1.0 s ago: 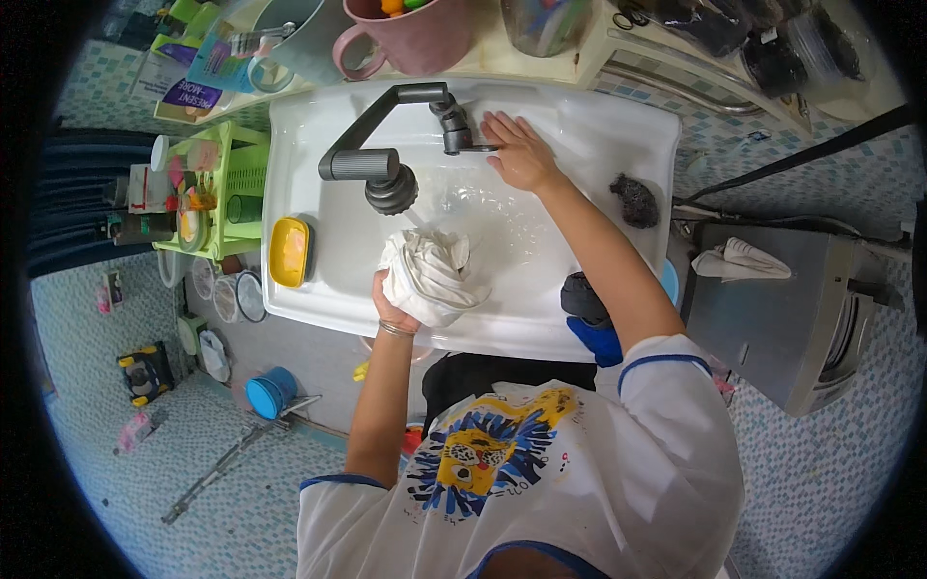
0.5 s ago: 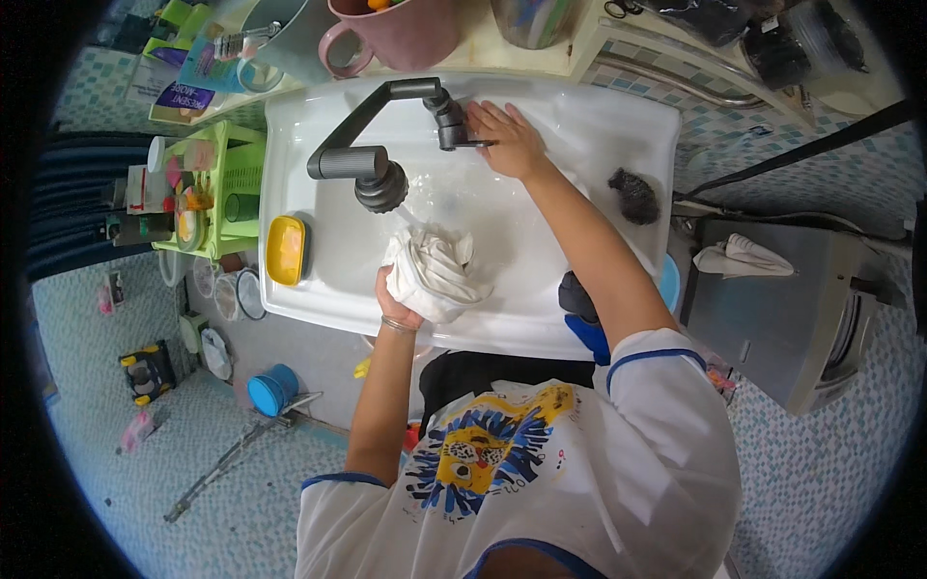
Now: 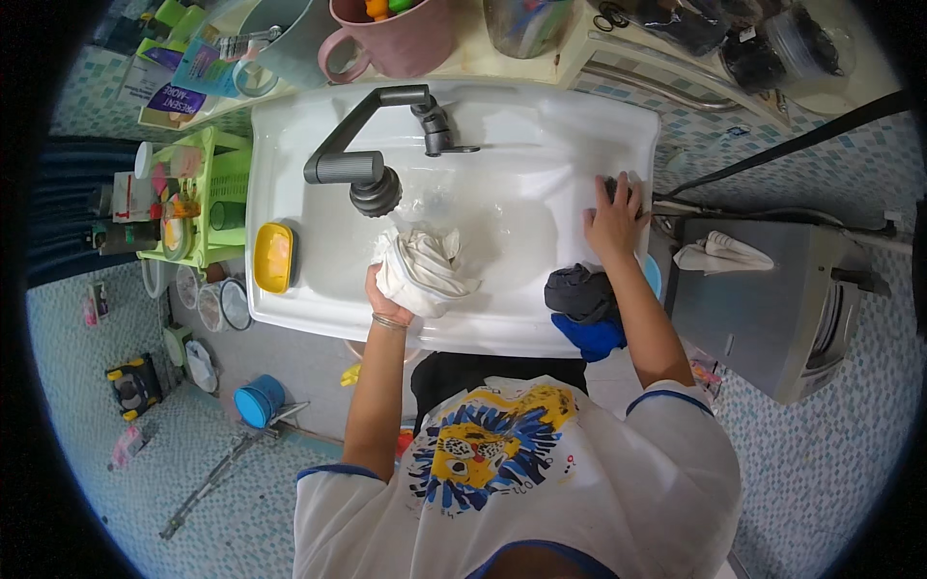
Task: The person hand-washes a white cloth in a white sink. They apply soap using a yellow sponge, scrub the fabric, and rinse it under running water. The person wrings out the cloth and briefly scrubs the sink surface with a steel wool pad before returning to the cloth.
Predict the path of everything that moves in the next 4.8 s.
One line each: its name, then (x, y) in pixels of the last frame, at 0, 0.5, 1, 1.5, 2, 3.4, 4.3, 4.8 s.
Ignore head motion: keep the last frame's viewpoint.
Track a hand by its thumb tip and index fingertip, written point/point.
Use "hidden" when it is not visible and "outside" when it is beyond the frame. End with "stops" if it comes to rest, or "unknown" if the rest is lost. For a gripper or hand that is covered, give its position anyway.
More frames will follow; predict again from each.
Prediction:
white cloth: (422, 271) (420, 276) (419, 279) (427, 280) (421, 277) (420, 283) (424, 233) (427, 249)
steel wool pad: (618, 194) (542, 107) (545, 117) (540, 124) (529, 167) (488, 129) (632, 189) (633, 198)
left hand: (379, 262)/(405, 239) (380, 265)/(407, 240) (377, 271)/(402, 246) (385, 268)/(413, 246) (378, 268)/(403, 242) (379, 276)/(404, 251) (378, 226)/(407, 206) (387, 237)/(412, 218)
right hand: (597, 209)/(606, 182) (528, 113)/(531, 110) (532, 128)/(540, 121) (526, 132)/(529, 128) (521, 172)/(527, 165) (484, 137)/(472, 131) (617, 199)/(634, 168) (543, 191)/(565, 159)

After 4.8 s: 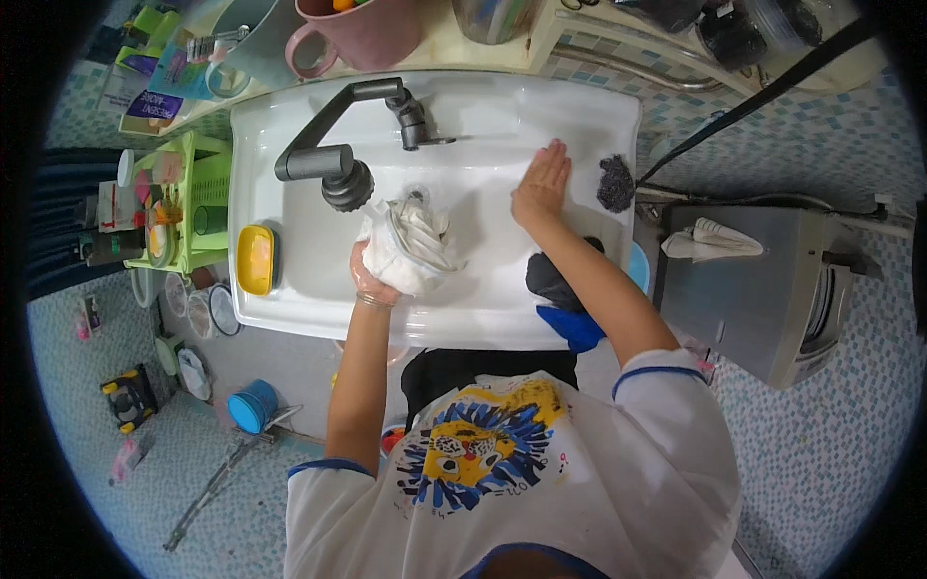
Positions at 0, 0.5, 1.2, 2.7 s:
white cloth: (407, 246) (397, 239) (345, 258) (328, 257)
dark gray garment: (559, 278) (559, 273) (583, 274) (583, 274)
left hand: (367, 236)/(391, 216) (351, 234)/(374, 210) (307, 254)/(327, 227) (292, 256)/(303, 231)
right hand: (523, 181)/(543, 148) (532, 300)/(531, 266) (389, 219)/(376, 234) (399, 199)/(377, 208)

